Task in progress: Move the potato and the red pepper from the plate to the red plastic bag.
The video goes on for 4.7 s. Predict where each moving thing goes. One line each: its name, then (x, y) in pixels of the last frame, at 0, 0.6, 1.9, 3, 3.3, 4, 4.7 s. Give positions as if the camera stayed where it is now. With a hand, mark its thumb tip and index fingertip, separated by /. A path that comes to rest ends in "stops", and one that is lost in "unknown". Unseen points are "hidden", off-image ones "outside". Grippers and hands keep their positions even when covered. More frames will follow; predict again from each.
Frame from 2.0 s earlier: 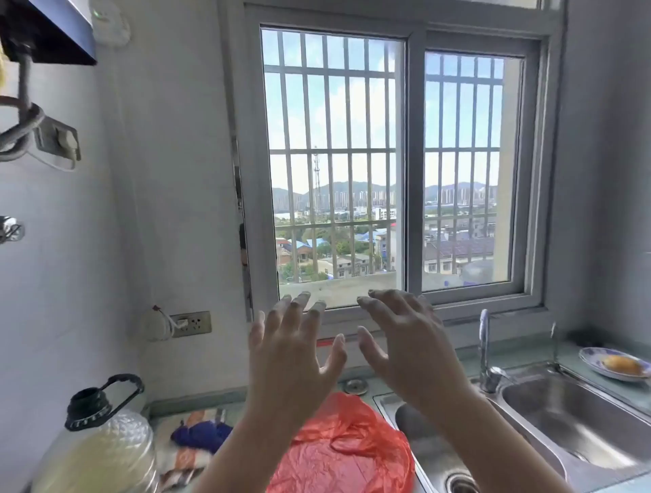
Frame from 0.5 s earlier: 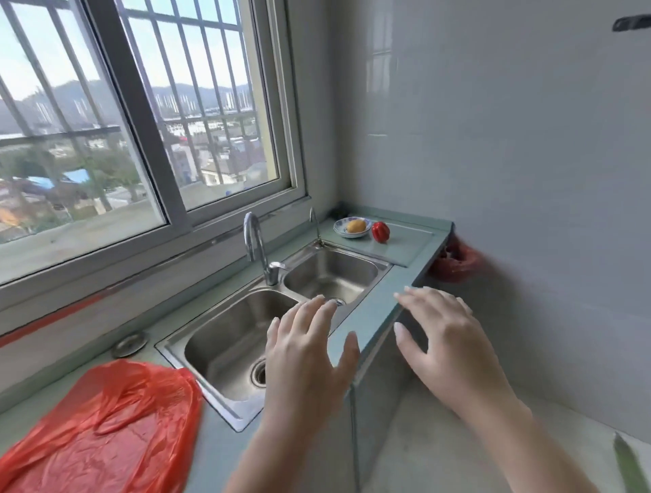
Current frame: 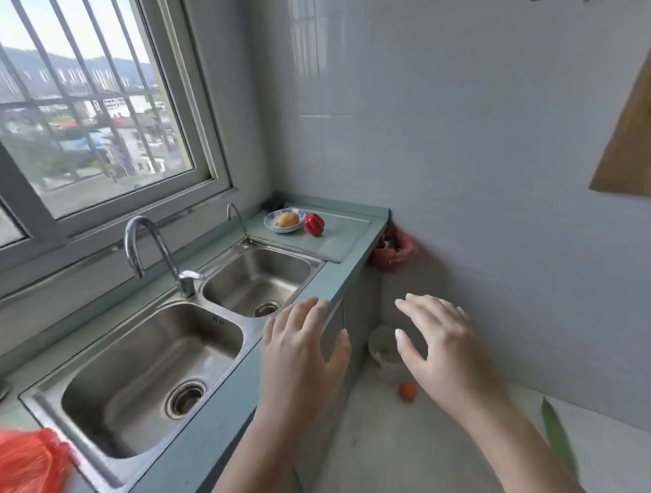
yellow potato: (288, 220) (288, 220) (288, 220) (290, 215) (289, 206) (277, 199) (221, 261)
red bell pepper: (313, 225) (313, 225) (313, 225) (313, 219) (313, 212) (304, 197) (253, 238)
left hand: (340, 328)/(328, 307) (352, 233)/(345, 228) (300, 211)/(291, 209) (296, 218)/(283, 210) (296, 210)/(283, 202) (286, 204)/(270, 194) (238, 259)/(209, 261)
right hand: (402, 327)/(399, 304) (379, 230)/(379, 225) (313, 218)/(313, 208) (310, 222)/(311, 212) (310, 216)/(311, 205) (302, 200)/(301, 194) (257, 248)/(246, 233)

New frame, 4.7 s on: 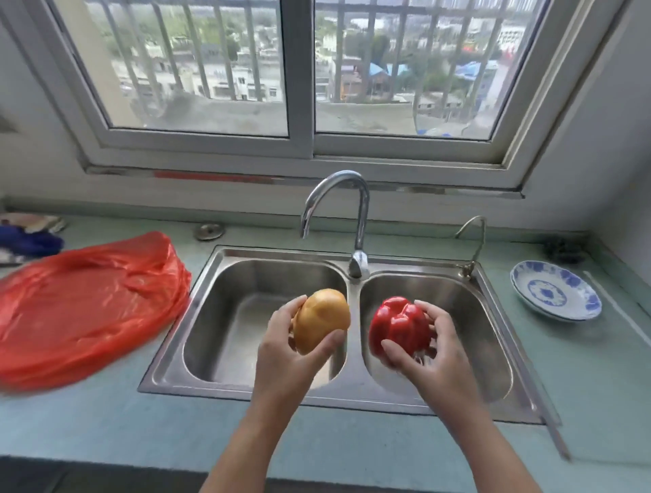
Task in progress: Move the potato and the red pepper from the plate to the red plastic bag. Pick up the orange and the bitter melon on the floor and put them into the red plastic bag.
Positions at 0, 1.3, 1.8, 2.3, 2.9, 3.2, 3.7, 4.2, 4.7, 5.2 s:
yellow potato: (320, 320) outside (28, 279) (63, 274) (72, 278) (68, 276) (62, 277) (62, 277) (62, 277) hidden
red bell pepper: (400, 330) (41, 271) (72, 266) (94, 266) (91, 266) (87, 265) (86, 270) (86, 270) (86, 270) hidden
left hand: (347, 338)/(316, 301) outside (26, 278)/(13, 260) (57, 273)/(53, 251) (65, 276)/(65, 252) (61, 274)/(62, 249) (23, 258)/(43, 248) (7, 342)/(42, 320) outside outside
right hand: (385, 353)/(408, 306) (19, 287)/(43, 249) (50, 275)/(77, 246) (74, 272)/(100, 248) (72, 271)/(98, 249) (72, 269)/(96, 248) (43, 260)/(76, 252) outside/(53, 351) outside unknown

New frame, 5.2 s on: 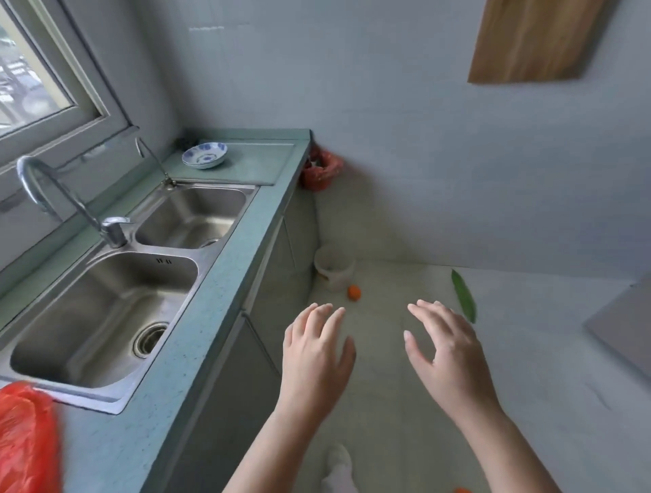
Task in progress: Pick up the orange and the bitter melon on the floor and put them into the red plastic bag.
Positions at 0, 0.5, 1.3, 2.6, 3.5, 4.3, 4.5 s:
green bitter melon: (464, 296) (464, 296) (464, 296) (464, 296) (459, 303) (398, 296) (395, 296)
left hand: (347, 336)/(339, 315) (379, 230)/(375, 222) (430, 182)/(421, 182) (418, 279)/(415, 277) (404, 281)/(401, 280) (360, 299)/(357, 290) (358, 297)/(355, 288)
right hand: (410, 329)/(411, 307) (418, 218)/(420, 212) (466, 183)/(464, 183) (452, 296)/(457, 291) (452, 300)/(458, 292) (401, 295)/(400, 285) (398, 295)/(397, 285)

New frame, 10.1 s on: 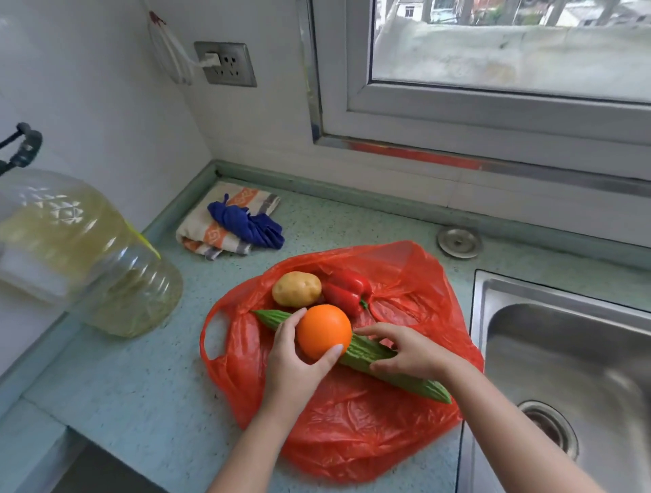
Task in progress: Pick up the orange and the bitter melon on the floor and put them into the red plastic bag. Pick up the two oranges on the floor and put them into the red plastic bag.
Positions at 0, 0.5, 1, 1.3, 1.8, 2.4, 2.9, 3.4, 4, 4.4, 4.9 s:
orange: (323, 332) (380, 312) (404, 305) (404, 307) (404, 307) (404, 307) (404, 307) hidden hidden hidden hidden
green bitter melon: (356, 352) (344, 345) (344, 345) (344, 345) (344, 345) (344, 345) (344, 345) hidden hidden hidden hidden
left hand: (341, 348)/(309, 307) (398, 331)/(372, 284) (419, 320)/(414, 269) (407, 342)/(405, 293) (400, 369)/(400, 335) outside unknown
right hand: (370, 364)/(352, 328) (424, 326)/(426, 299) (445, 326)/(445, 305) (448, 332)/(449, 310) (442, 384)/(454, 356) outside unknown

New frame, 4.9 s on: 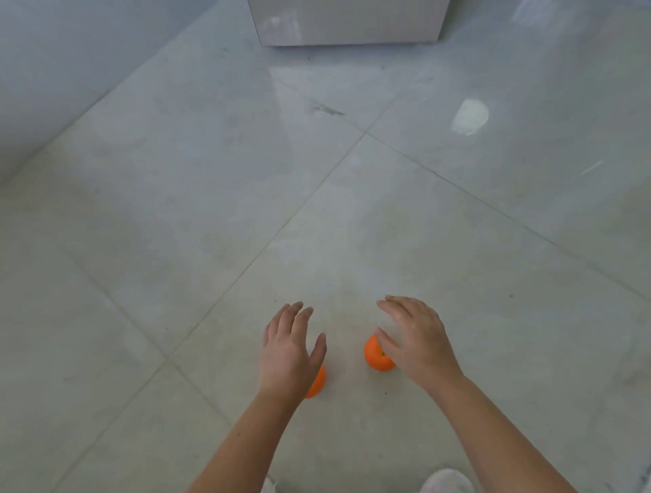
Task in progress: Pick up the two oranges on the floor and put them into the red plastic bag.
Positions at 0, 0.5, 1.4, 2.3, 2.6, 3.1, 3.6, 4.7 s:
orange: (313, 380) (313, 380) (309, 356) (173, 148) hidden hidden hidden hidden
orange: (381, 352) (381, 352) (361, 329) (357, 64) hidden hidden hidden hidden
left hand: (321, 334)/(309, 316) (330, 356)/(311, 342) (323, 360)/(301, 339) (232, 130)/(109, 42) unknown
right hand: (379, 326)/(380, 306) (366, 348)/(375, 328) (348, 336)/(358, 313) (294, 72)/outside unknown

